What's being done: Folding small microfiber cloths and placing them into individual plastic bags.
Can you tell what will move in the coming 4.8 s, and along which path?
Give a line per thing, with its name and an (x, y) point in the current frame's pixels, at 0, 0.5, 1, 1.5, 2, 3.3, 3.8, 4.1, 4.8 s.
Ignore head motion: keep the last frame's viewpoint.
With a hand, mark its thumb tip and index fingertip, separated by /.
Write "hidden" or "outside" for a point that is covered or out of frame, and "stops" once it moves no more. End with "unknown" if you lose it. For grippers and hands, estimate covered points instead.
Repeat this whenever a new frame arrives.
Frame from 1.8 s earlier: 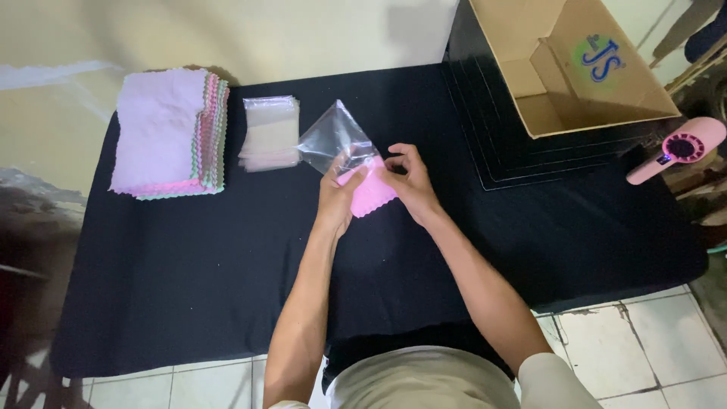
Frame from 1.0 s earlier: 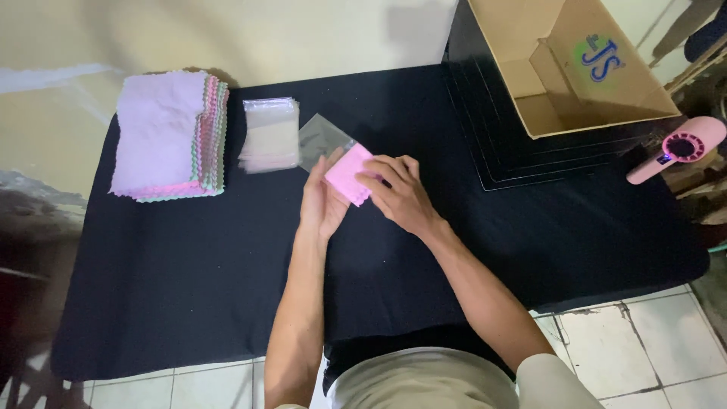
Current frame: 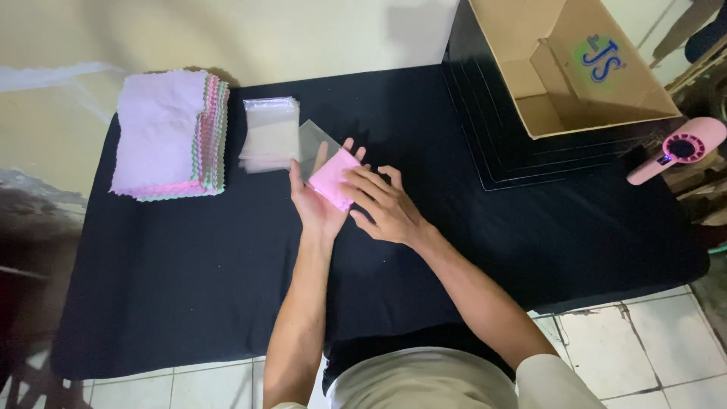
pink microfiber cloth: (335, 178) (341, 180) (338, 173) (338, 169) (342, 169) (345, 164) (344, 165) (330, 163) (320, 147)
clear plastic bag: (324, 159) (329, 157) (329, 157) (329, 157) (333, 153) (347, 169) (347, 170) (333, 168) (339, 140)
left hand: (288, 161)/(326, 142) (296, 158)/(330, 143) (302, 158)/(334, 143) (304, 160)/(338, 139) (309, 161)/(337, 138) (339, 162)/(356, 146) (341, 163)/(360, 147) (315, 162)/(333, 151) (325, 160)/(310, 143)
right hand: (350, 208)/(339, 189) (355, 195)/(346, 191) (351, 213)/(337, 179) (354, 210)/(338, 181) (351, 210)/(339, 175) (355, 204)/(344, 170) (355, 202)/(344, 168) (354, 211)/(339, 180) (361, 196)/(345, 163)

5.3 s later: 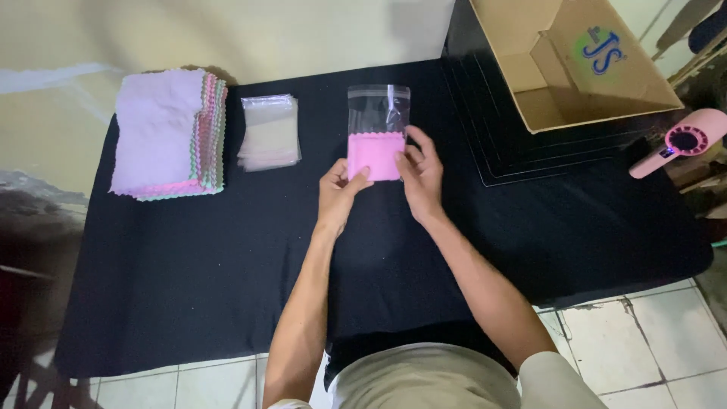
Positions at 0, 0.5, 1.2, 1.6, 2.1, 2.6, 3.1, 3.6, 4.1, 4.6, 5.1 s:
pink microfiber cloth: (376, 157) (372, 172) (371, 183) (374, 188) (371, 159) (381, 175) (368, 175) (366, 196) (367, 187) stops
clear plastic bag: (377, 133) (368, 149) (371, 166) (374, 185) (373, 156) (381, 173) (368, 173) (366, 196) (367, 187) stops
left hand: (369, 168)/(365, 166) (347, 162)/(355, 158) (343, 167)/(350, 160) (342, 171)/(352, 175) (350, 171)/(355, 162) (372, 184)/(358, 151) (364, 168)/(364, 165) (363, 177)/(360, 175) (357, 171)/(349, 164) (354, 164)/(348, 184) (359, 167)/(349, 182)
right hand: (396, 157)/(408, 129) (389, 157)/(388, 155) (392, 160)/(388, 150) (395, 164)/(388, 163) (393, 161)/(391, 148) (396, 160)/(392, 151) (374, 176)/(373, 170) (371, 194)/(372, 193) (379, 184)/(376, 169) (381, 169)/(378, 166) (383, 171)/(380, 154)

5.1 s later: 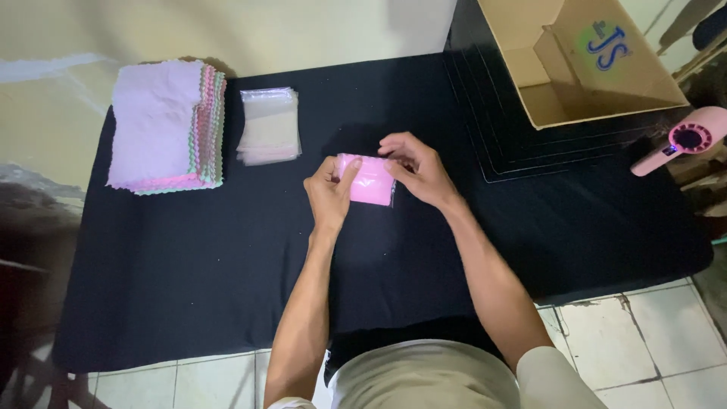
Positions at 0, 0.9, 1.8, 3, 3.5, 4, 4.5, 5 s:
pink microfiber cloth: (368, 180) (565, 10) hidden hidden (536, 119) hidden hidden hidden
clear plastic bag: (368, 180) (565, 10) hidden hidden (536, 119) hidden hidden hidden
left hand: (360, 161)/(350, 176) (341, 157)/(357, 162) (351, 165)/(361, 163) (347, 162)/(353, 163) (357, 175)/(361, 174) stops
right hand: (385, 165)/(381, 148) (574, 36)/(582, 9) (552, 113)/(543, 97) (404, 163)/(397, 155) (404, 166)/(395, 162) (399, 170)/(392, 164) (234, 201)/(204, 182) (202, 187)/(169, 164)

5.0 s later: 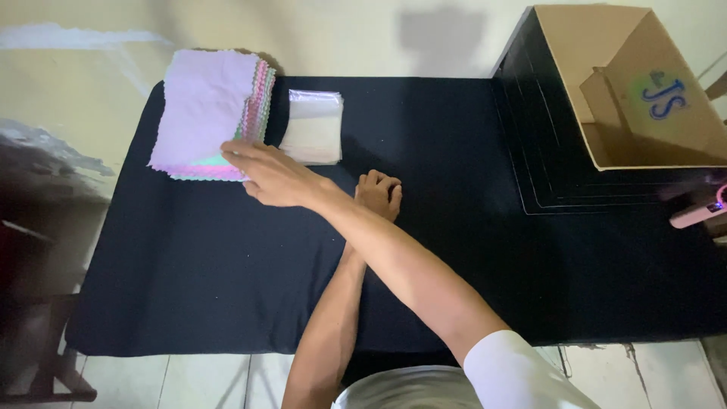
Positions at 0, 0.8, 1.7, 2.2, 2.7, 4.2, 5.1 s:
lavender and mint two-sided cloth: (204, 110) (371, 167) (420, 243) (418, 201) stops
left hand: (398, 190)/(396, 190) (287, 162)/(327, 151) (346, 213)/(351, 207) (363, 171)/(368, 152) (403, 197)/(393, 173) (448, 196)/(432, 175) (395, 193)/(382, 170)
right hand: (252, 178)/(224, 151) (463, 137)/(462, 130) (499, 216)/(483, 205) (469, 185)/(464, 169) (396, 200)/(400, 176) (448, 194)/(444, 169) (393, 197)/(395, 173)

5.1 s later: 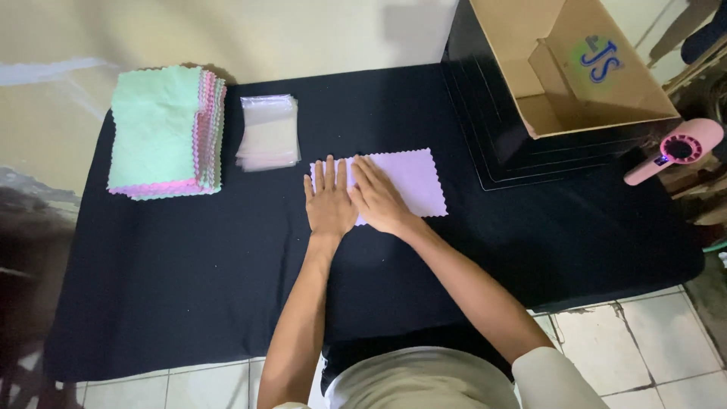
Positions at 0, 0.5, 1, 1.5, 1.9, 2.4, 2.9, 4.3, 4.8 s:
lavender and mint two-sided cloth: (378, 187) (378, 187) (378, 187) (378, 187) (380, 188) (367, 139) (371, 185) (378, 183) (378, 183)
left hand: (355, 184)/(341, 163) (357, 182)/(341, 163) (405, 177)/(392, 156) (349, 176)/(334, 162) (334, 173)/(332, 164) (325, 169)/(328, 159) (329, 196)/(338, 199) (369, 176)/(350, 157) (383, 176)/(370, 156)
right hand: (354, 189)/(354, 165) (405, 177)/(407, 153) (408, 177)/(408, 151) (406, 176)/(408, 153) (413, 161)/(411, 155) (428, 149)/(421, 144) (429, 203)/(415, 197) (407, 167)/(405, 145) (407, 168)/(406, 145)

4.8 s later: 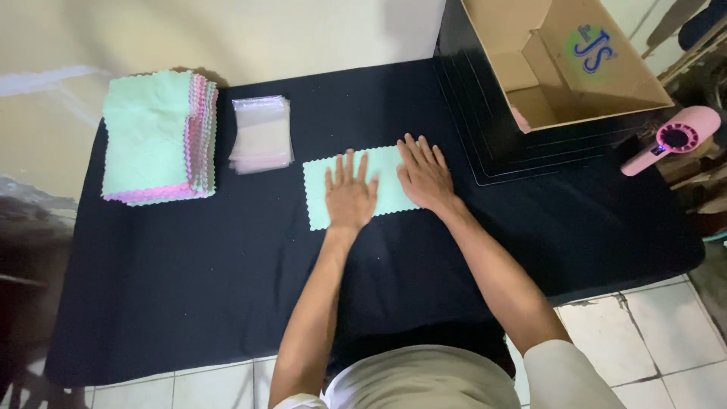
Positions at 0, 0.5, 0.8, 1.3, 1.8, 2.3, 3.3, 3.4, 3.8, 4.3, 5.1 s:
lavender and mint two-sided cloth: (370, 185) (370, 185) (370, 185) (370, 185) (370, 185) (371, 180) (351, 185) stops
left hand: (377, 174)/(364, 156) (349, 177)/(333, 158) (349, 177)/(333, 159) (349, 177)/(333, 159) (348, 178)/(332, 160) (347, 177)/(332, 159) (349, 163)/(347, 158) (347, 162)/(347, 157) (342, 165)/(340, 159) (379, 196)/(378, 169) (397, 216)/(389, 189)
right hand: (401, 166)/(400, 143) (401, 163)/(401, 143) (357, 183)/(356, 157) (389, 172)/(392, 149) (414, 158)/(420, 140) (420, 168)/(417, 144) (371, 202)/(365, 203) (363, 205)/(359, 202) (355, 213)/(351, 208) (385, 185)/(371, 171) (378, 164)/(360, 149)

